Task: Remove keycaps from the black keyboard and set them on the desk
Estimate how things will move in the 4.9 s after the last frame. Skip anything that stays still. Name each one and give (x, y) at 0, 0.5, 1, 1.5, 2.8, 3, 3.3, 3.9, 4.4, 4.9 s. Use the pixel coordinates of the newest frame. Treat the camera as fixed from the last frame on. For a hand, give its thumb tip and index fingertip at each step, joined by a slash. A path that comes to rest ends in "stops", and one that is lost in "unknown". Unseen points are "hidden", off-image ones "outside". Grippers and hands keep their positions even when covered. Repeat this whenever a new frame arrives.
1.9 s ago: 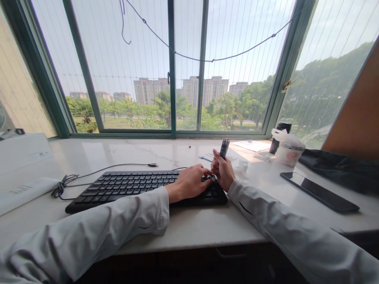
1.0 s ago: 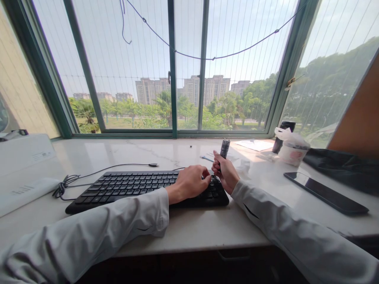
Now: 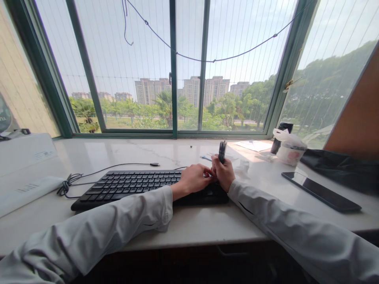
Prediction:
left hand: (216, 178)/(214, 177) (217, 178)/(214, 177) (216, 177)/(213, 179) (217, 177)/(212, 180) (207, 159)/(205, 155) (210, 164)/(207, 154) (213, 165)/(207, 155) (210, 167)/(206, 159) (211, 166)/(207, 157) (209, 167)/(209, 157)
right hand: (211, 155)/(216, 166) (212, 156)/(217, 167) (213, 156)/(219, 167) (212, 158)/(220, 169) (206, 157)/(207, 164) (207, 157)/(207, 164) (208, 156)/(203, 163) (208, 158)/(200, 164) (208, 158)/(207, 165) (213, 151)/(211, 161)

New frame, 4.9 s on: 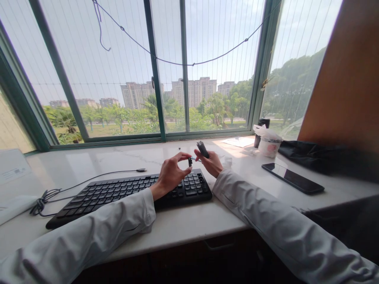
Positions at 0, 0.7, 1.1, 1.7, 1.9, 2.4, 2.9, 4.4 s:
black keycap: (190, 162) (192, 160) (190, 159) (188, 161) (183, 162) (175, 151) (179, 150) (181, 149)
left hand: (192, 167)/(191, 158) (195, 166)/(190, 157) (193, 164)/(190, 156) (193, 165)/(190, 156) (188, 166)/(184, 158) (179, 156)/(175, 151) (181, 154)/(178, 150) (183, 154)/(181, 150)
right hand: (195, 152)/(196, 162) (194, 154)/(194, 164) (193, 155)/(192, 162) (192, 158)/(191, 163) (196, 156)/(197, 161) (201, 157)/(200, 159) stops

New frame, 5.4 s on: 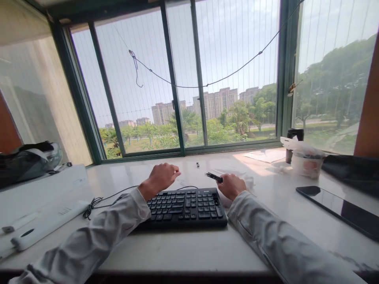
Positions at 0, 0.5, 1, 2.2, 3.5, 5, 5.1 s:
black keyboard: (160, 210) (160, 210) (160, 210) (143, 209) stops
left hand: (180, 173)/(177, 175) (168, 192)/(168, 192) (172, 189)/(173, 186) (177, 229)/(192, 186) (205, 221)/(208, 204) (204, 214)/(206, 202) (206, 213)/(206, 203)
right hand: (219, 181)/(221, 183) (216, 181)/(219, 185) (218, 185)/(222, 188) (209, 180)/(211, 187) (204, 172)/(209, 182) (199, 175)/(208, 189) (199, 175)/(209, 188)

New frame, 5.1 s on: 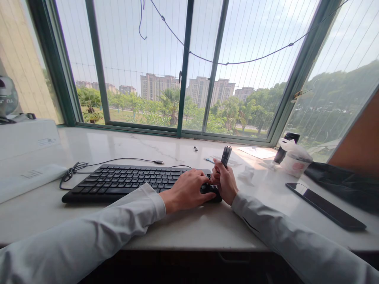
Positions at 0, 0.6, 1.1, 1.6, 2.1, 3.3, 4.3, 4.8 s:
black keycap puller tool: (225, 159) (226, 160) (223, 159) (222, 159) (222, 159) (224, 161) (222, 166) (236, 158)
left hand: (216, 196)/(214, 186) (217, 194)/(213, 185) (215, 188)/(212, 185) (213, 186)/(215, 187) (212, 186)/(213, 186) (220, 194)/(215, 187) (218, 193)/(215, 187) (217, 189)/(212, 187)
right hand: (213, 158)/(221, 172) (215, 155)/(220, 168) (214, 156)/(217, 170) (213, 158)/(217, 173) (212, 158)/(216, 171) (214, 162)/(216, 175) (210, 167)/(214, 179) (224, 157)/(230, 169)

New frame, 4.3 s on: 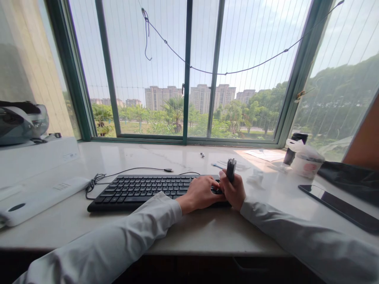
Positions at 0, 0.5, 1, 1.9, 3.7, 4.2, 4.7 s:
black keycap puller tool: (230, 171) (243, 163) (232, 161) (226, 165) stops
black keycap: hidden (217, 185) (213, 172) (211, 174) hidden hidden hidden
left hand: (229, 198)/(225, 192) (227, 194)/(222, 193) (216, 173)/(215, 170) (213, 181)/(211, 170) unknown
right hand: (219, 172)/(224, 184) (231, 162)/(238, 174) (220, 165)/(220, 170) (217, 169)/(213, 174) (229, 168)/(227, 169) stops

